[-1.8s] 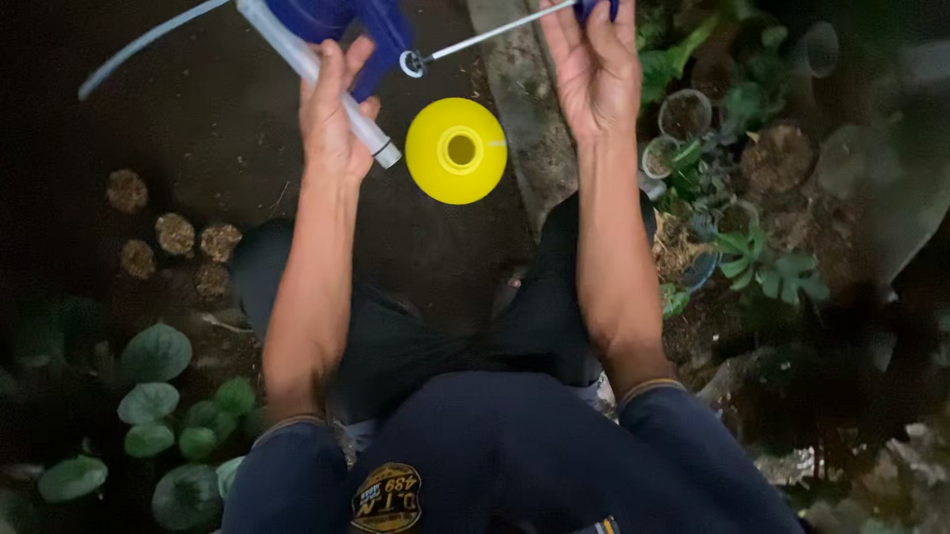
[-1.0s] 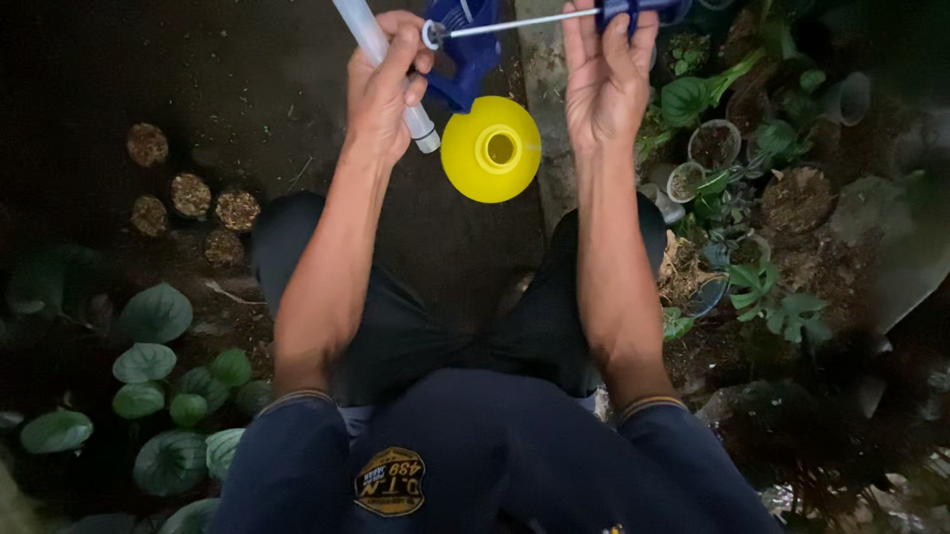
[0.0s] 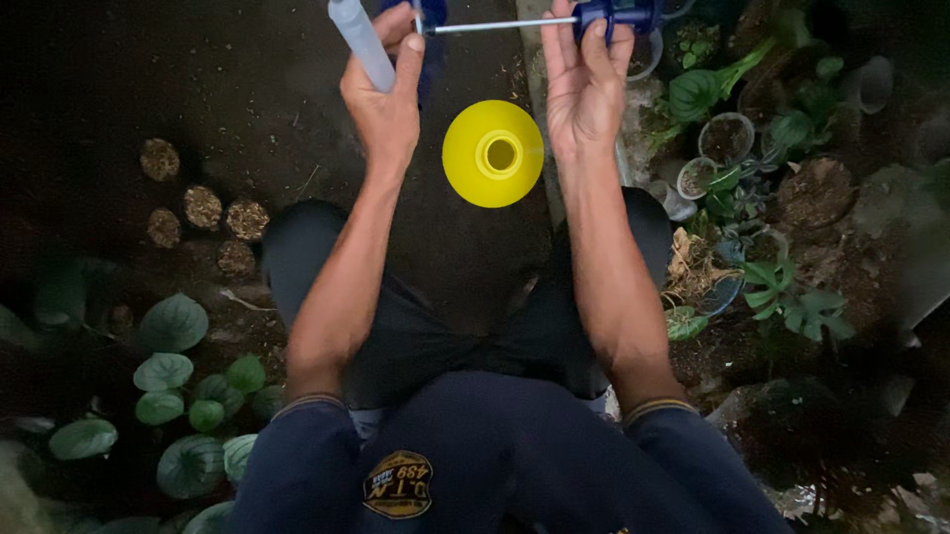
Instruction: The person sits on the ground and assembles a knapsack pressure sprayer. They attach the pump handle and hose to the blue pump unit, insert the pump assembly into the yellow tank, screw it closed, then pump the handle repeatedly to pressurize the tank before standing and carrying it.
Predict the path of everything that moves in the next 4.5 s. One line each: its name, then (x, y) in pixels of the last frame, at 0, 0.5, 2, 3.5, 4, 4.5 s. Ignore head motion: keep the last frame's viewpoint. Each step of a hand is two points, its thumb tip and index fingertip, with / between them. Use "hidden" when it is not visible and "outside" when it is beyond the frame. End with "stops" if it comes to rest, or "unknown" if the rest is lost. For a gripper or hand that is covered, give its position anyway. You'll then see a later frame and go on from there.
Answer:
blue sprayer head with handle and dip tube: (422, 24) (424, 21) (347, 23) hidden hidden hidden
translucent white pump cylinder: (365, 47) (381, 47) (312, 55) (304, 48) (286, 53) hidden
metal pump plunger rod with blue knob: (537, 22) (542, 19) (524, 56) (508, 73) (480, 88) (504, 100)
left hand: (413, 48)/(403, 17) (425, 54)/(416, 17) (230, 8)/(258, 19) (240, 45)/(279, 24) (200, 48)/(256, 29) unknown
right hand: (601, 29)/(608, 15) (605, 25)/(613, 0) (596, 59)/(611, 32) (539, 98)/(582, 54) (537, 91)/(515, 72) (568, 95)/(550, 91)

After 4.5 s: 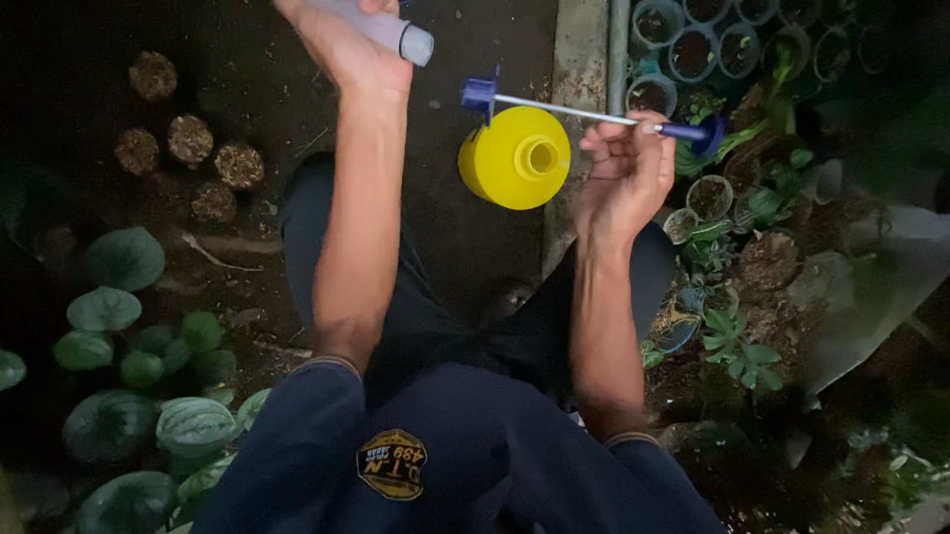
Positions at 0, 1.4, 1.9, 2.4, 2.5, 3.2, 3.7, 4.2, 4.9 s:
blue sprayer head with handle and dip tube: hidden (519, 50) (435, 21) (509, 81) (530, 105) (532, 85) (534, 70) (497, 12) (536, 56)
translucent white pump cylinder: hidden (441, 28) (366, 37) (442, 50) (469, 57) (500, 75) (455, 55) (374, 32) (406, 41)
metal pump plunger rod with blue knob: (591, 116) (507, 70) (530, 133) (557, 125) (567, 116) (588, 116) (591, 103) (621, 96) (646, 131)
right hand: (652, 126)/(636, 118) (509, 81)/(507, 54) (523, 133)/(518, 115) (555, 126)/(555, 109) (567, 120)/(566, 104) (592, 119)/(592, 107) (592, 108)/(593, 94) (627, 99)/(628, 94) (613, 102)/(615, 95)

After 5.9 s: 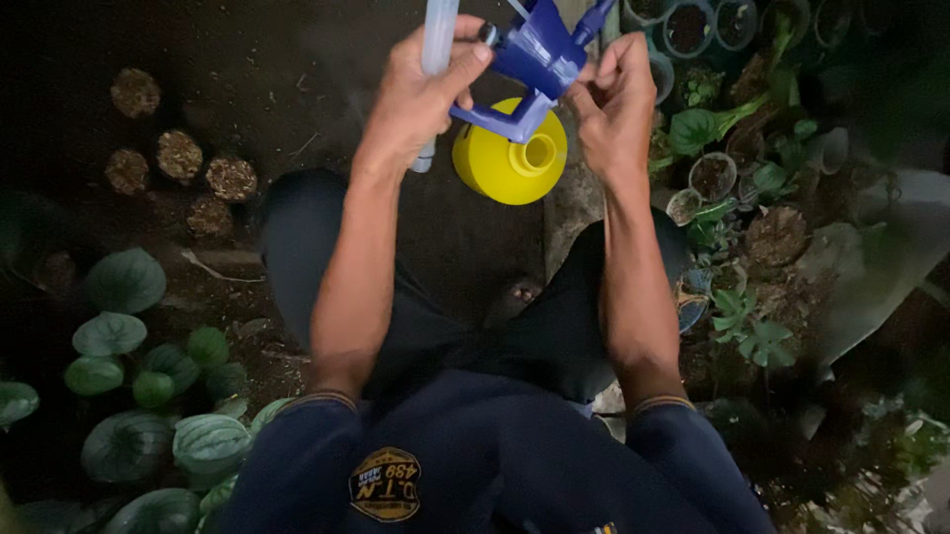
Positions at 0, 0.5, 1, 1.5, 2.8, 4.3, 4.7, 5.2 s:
blue sprayer head with handle and dip tube: (540, 56) (531, 60) (508, 51) (494, 34) (527, 51) (534, 56) stops
translucent white pump cylinder: (436, 50) (441, 47) (412, 38) (367, 28) (431, 53) (436, 66) (449, 69) (440, 68)
metal pump plunger rod with blue knob: (579, 77) (565, 90) (539, 67) (539, 64) (584, 80) (602, 74) (602, 86) (594, 80)
left hand: (483, 56)/(481, 30) (476, 43)/(469, 32) (445, 25)/(449, 28) (406, 2)/(413, 5) (478, 56)/(474, 53) (475, 59)/(473, 57) (486, 69)/(480, 66) (488, 71)/(486, 68)
right hand: (566, 78)/(601, 76) (557, 93)/(587, 85) (546, 105)/(558, 30) (512, 101)/(549, 29) (570, 72)/(576, 71) (586, 84)/(619, 55) (578, 99)/(611, 60) (580, 93)/(613, 59)

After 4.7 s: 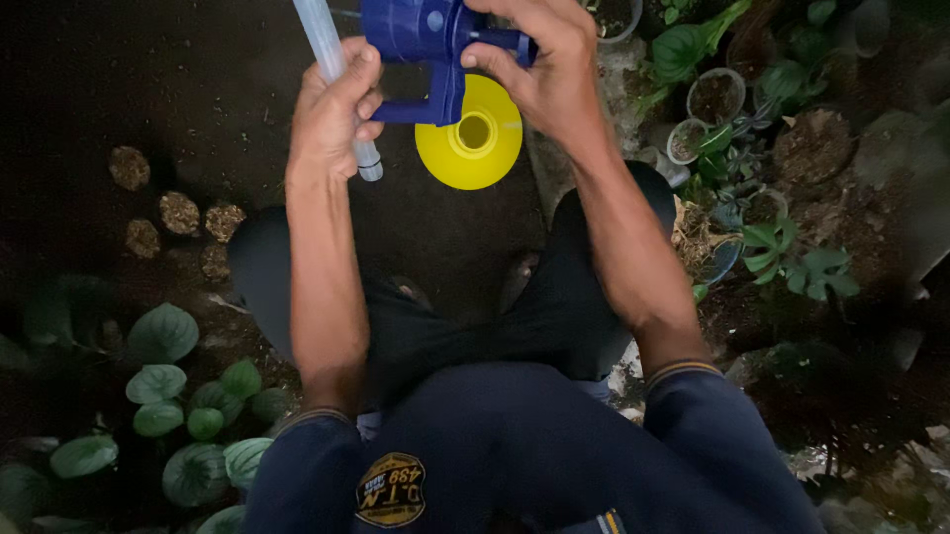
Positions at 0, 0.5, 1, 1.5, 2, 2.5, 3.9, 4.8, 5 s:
metal pump plunger rod with blue knob: (478, 36) (471, 31) (474, 41) (487, 39) (482, 28) (492, 34) (503, 29) (484, 28) (483, 32)
left hand: (368, 53)/(369, 50) (366, 55)/(371, 51) (370, 58)/(373, 54) (372, 54)/(377, 53) (377, 60)/(384, 60) (379, 65)/(380, 54) stops
right hand: (460, 59)/(474, 3) (463, 51)/(480, 1) (464, 59)/(478, 7) (457, 71)/outside (456, 71)/outside (469, 44)/outside (476, 36)/(469, 2) (464, 64)/outside (465, 67)/outside

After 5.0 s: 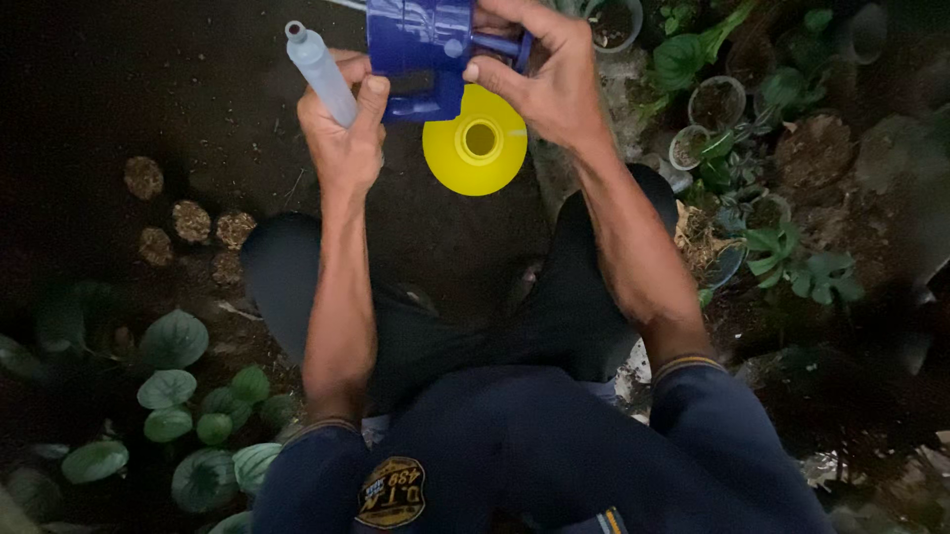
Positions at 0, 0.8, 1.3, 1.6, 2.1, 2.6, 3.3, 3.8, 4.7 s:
blue sprayer head with handle and dip tube: (422, 39) (450, 41) (456, 30) (450, 42) (456, 38) (424, 69) (420, 77) (424, 77) (407, 85)
translucent white pump cylinder: (327, 80) (378, 88) (231, 80) (226, 70) (228, 65) (216, 86) (217, 80) (221, 78) (190, 96)
metal pump plunger rod with blue knob: (481, 42) (400, 39) (411, 32) (401, 52) (405, 48) (382, 80) (380, 90) (385, 89) (364, 97)
left hand: (379, 80)/(384, 71) (409, 89)/(404, 74) (295, 64)/(251, 14) (296, 63)/(271, 32) (290, 60)/(274, 31) (156, 82)/(189, 72) (149, 61)/(181, 63) (146, 58)/(171, 51) (90, 101)/(148, 82)
right hand: (464, 75)/(473, 10) (462, 84)/(461, 14) (478, 63)/(475, 22) (479, 66)/(470, 35) (477, 69)/(476, 27) (447, 102)/(454, 70) (443, 97)/(443, 75) (449, 83)/(445, 74) (424, 107)/(434, 89)

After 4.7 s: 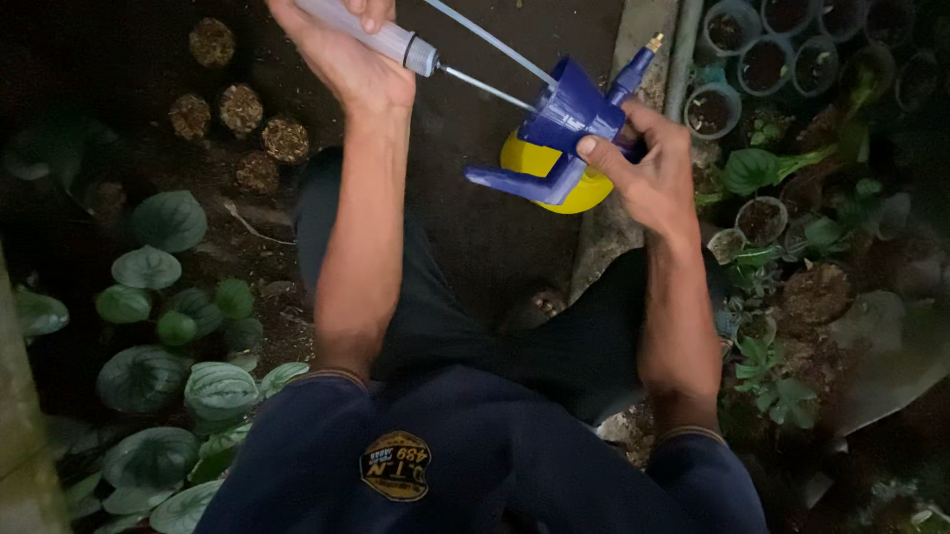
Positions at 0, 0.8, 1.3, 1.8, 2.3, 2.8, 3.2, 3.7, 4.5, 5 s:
blue sprayer head with handle and dip tube: (574, 116) (586, 128) (605, 112) (611, 114) (621, 116) (610, 128) (615, 127) (631, 109) (614, 101) (624, 86)
translucent white pump cylinder: (362, 25) (371, 23) outside outside outside outside outside outside (485, 2) (516, 4)
metal pump plunger rod with blue knob: (528, 107) (540, 117) (560, 91) (566, 97) (574, 98) (572, 102) (574, 103) (587, 90) (570, 81) (586, 75)
left hand: outside outside outside (470, 34)/outside (475, 37)/outside (466, 27)/outside (464, 15)/outside (486, 22)/outside (523, 56)/(532, 18) (485, 13)/outside
right hand: (584, 142)/(592, 129) (594, 153)/(602, 145) (606, 143)/(626, 127) (607, 150)/(637, 127) (616, 150)/(643, 141) (594, 168)/(648, 130) (596, 167)/(658, 140) (634, 138)/(648, 133) (624, 126)/(621, 114) (637, 119)/(632, 103)

